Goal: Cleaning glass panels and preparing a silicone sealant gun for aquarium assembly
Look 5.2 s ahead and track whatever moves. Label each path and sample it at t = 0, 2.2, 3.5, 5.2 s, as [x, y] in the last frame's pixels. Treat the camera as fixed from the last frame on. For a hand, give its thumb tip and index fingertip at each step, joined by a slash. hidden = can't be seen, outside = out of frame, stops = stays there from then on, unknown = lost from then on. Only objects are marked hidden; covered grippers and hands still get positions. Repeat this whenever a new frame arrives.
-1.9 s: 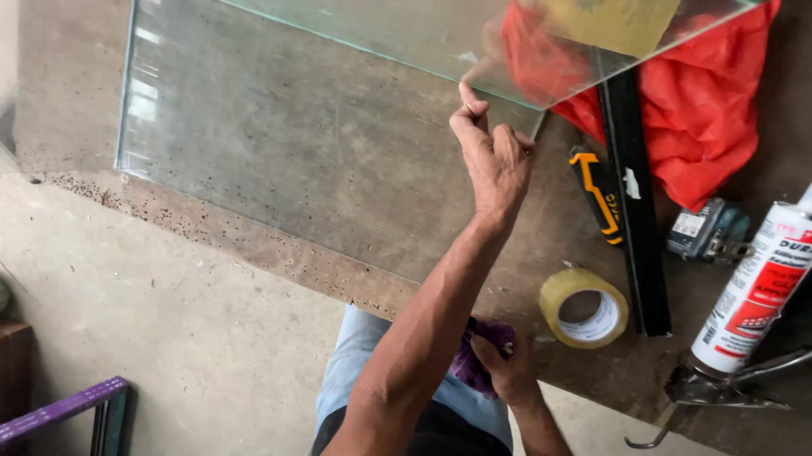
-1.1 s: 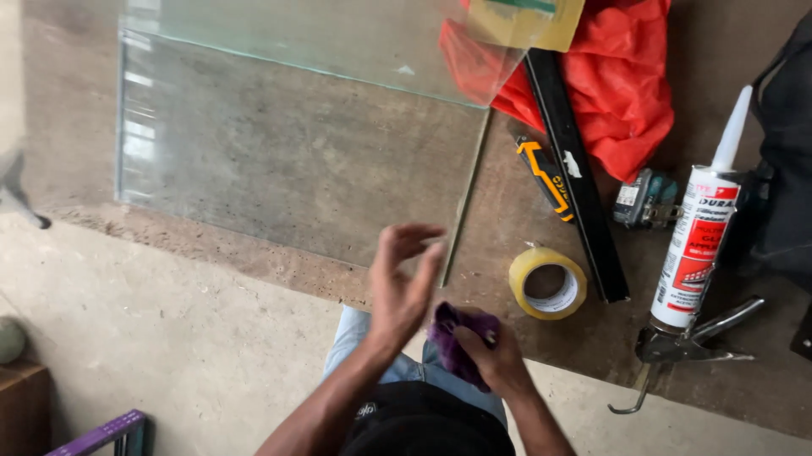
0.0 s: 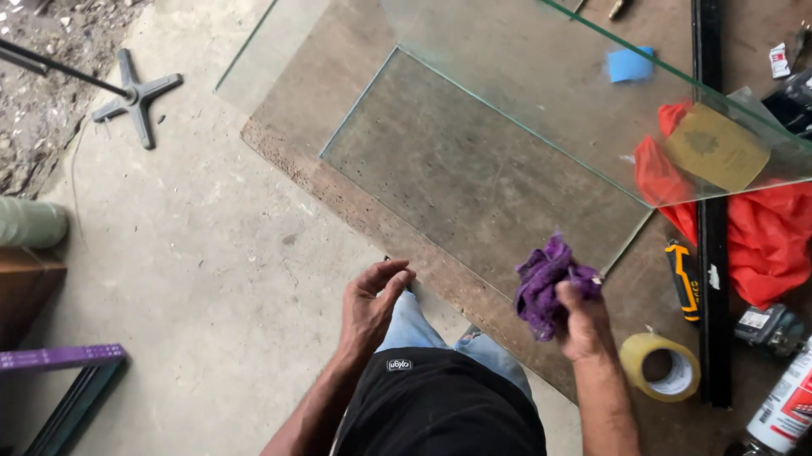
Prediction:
purple cloth: [551, 288] hidden [343, 111] outside
left hand: [408, 275]/[407, 261] [253, 136]/[260, 135] [358, 101]/[389, 66] unknown

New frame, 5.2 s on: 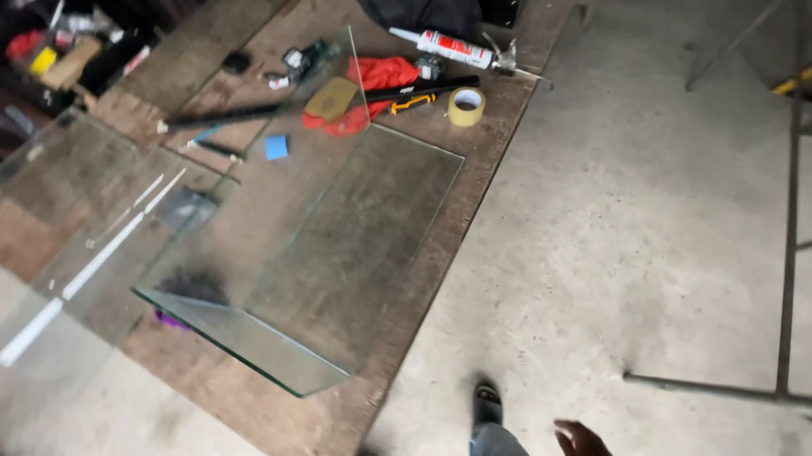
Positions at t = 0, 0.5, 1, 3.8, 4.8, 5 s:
purple cloth: [175, 314] [175, 314] [175, 314] [429, 368] [419, 123] [450, 34]
caulking gun with silicone sealant tube: [464, 53] [464, 53] [464, 53] [529, 213] [578, 76] [572, 7]
right hand: [560, 429]/[557, 417] [552, 203]/[546, 193] [494, 71]/[492, 46] [553, 206]/[520, 193] [612, 79]/[586, 75] [595, 16]/[580, 23]

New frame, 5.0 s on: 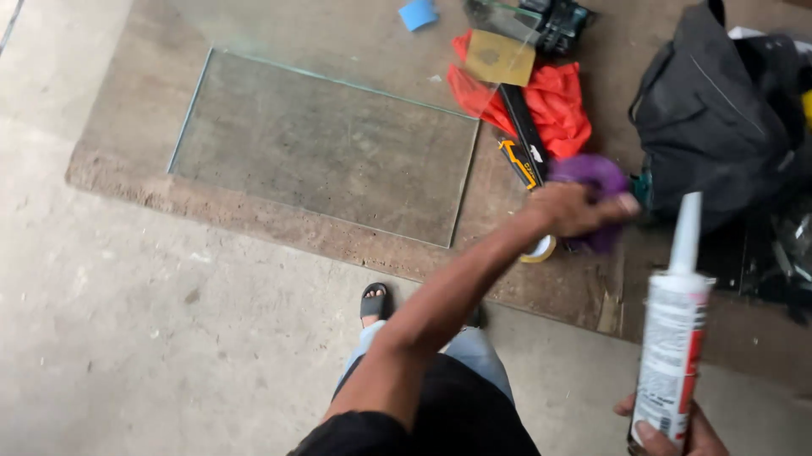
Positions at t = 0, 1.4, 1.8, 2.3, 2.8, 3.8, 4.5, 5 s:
caulking gun with silicone sealant tube: [667, 380] [283, 127] [270, 112] [265, 106] [265, 105] [266, 105] [268, 106] [275, 108]
left hand: [621, 205]/[578, 194] [261, 85]/[278, 106] [245, 70]/[263, 91] [242, 64]/[260, 86] [240, 62]/[261, 85] [241, 63]/[260, 85] [242, 62]/[263, 85] [249, 64]/[269, 87]
right hand: [655, 417]/[648, 394] [334, 158]/[326, 148] [320, 139]/[323, 137] [317, 130]/[318, 130] [320, 129]/[318, 129] [328, 130]/[322, 130] [326, 130]/[324, 131] [332, 131]/[330, 133]

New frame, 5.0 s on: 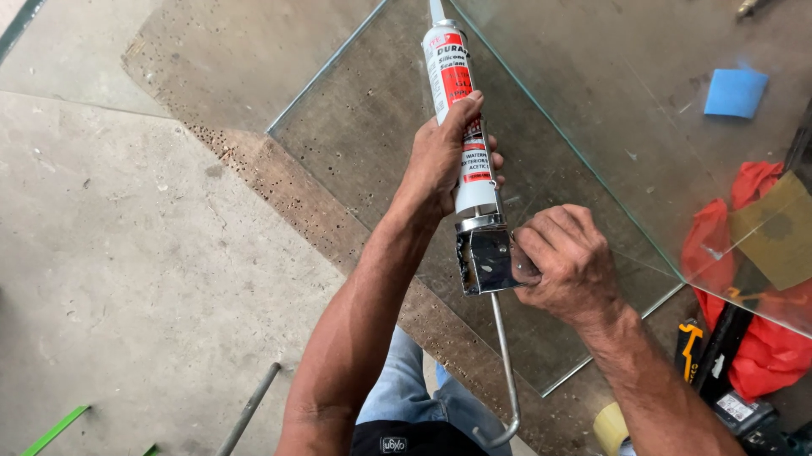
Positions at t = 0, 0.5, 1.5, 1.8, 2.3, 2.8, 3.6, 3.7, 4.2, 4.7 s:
caulking gun with silicone sealant tube: [469, 157] [476, 167] [490, 183] [498, 193] [503, 200] [497, 200] [519, 231] [528, 240] [564, 290] [577, 317]
left hand: [483, 91]/[478, 119] [491, 100]/[485, 127] [506, 119]/[497, 143] [516, 131]/[506, 154] [519, 141]/[509, 161] [417, 52]/[414, 8] [447, 36]/[449, 49] [448, 36]/[456, 42] [479, 73]/[498, 46] [464, 77]/[443, 35]
right hand: [524, 242]/[519, 243] [531, 249]/[527, 251] [543, 265]/[540, 268] [552, 275]/[548, 278] [547, 281]/[542, 274] [538, 281]/[535, 270] [549, 321]/[551, 301] [556, 331]/[558, 310] [587, 384]/[591, 358] [602, 416]/[602, 387]

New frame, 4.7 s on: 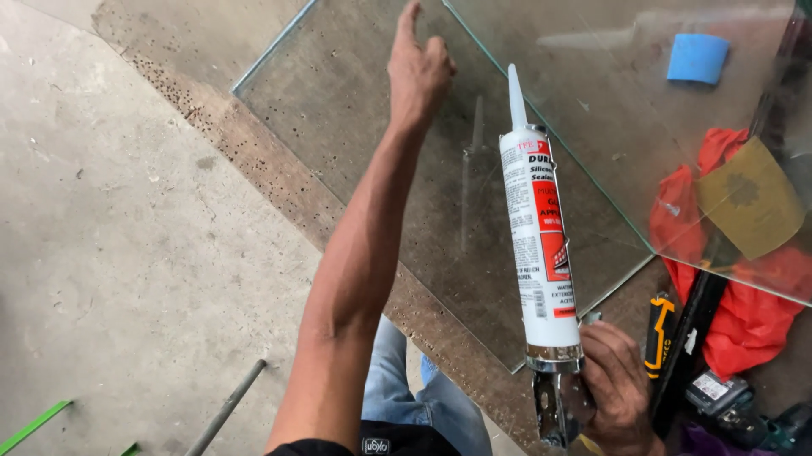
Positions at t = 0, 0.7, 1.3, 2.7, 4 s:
caulking gun with silicone sealant tube: [543, 276] [521, 276] [516, 275] [551, 308] [529, 250]
left hand: [435, 41]/outside [431, 3]/outside outside/[431, 19] [482, 48]/outside [454, 131]/[489, 133]
right hand: [566, 375]/[567, 346] [549, 380]/[549, 349] [539, 379]/[542, 347] [577, 417]/[576, 385] [557, 348]/[568, 326]

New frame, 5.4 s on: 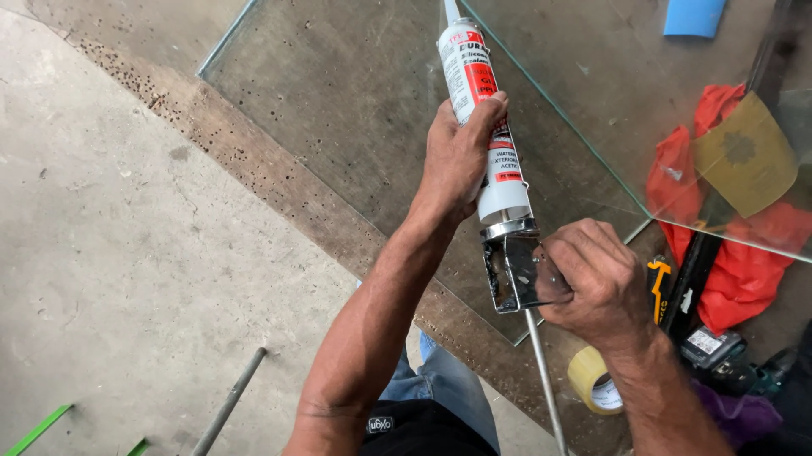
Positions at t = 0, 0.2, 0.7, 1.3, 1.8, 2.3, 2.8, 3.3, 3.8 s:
caulking gun with silicone sealant tube: [495, 161] [504, 171] [530, 202] [562, 239] [588, 267] [614, 295] [642, 326] [664, 348] [681, 372]
left hand: [503, 94]/[489, 105] [514, 106]/[497, 116] [540, 137]/[521, 144] [575, 181]/[560, 185] [603, 214]/[586, 218] [630, 246]/[608, 238] [659, 278]/[634, 268] [684, 304]/[658, 292] [706, 333]/[679, 315]
right hand: [545, 247]/[546, 255] [556, 255]/[556, 267] [584, 283]/[581, 295] [617, 323]/[612, 332] [639, 350]/[638, 361] [667, 377]/[660, 385] [692, 405]/[685, 416] [712, 425]/[703, 436] [728, 447]/outside

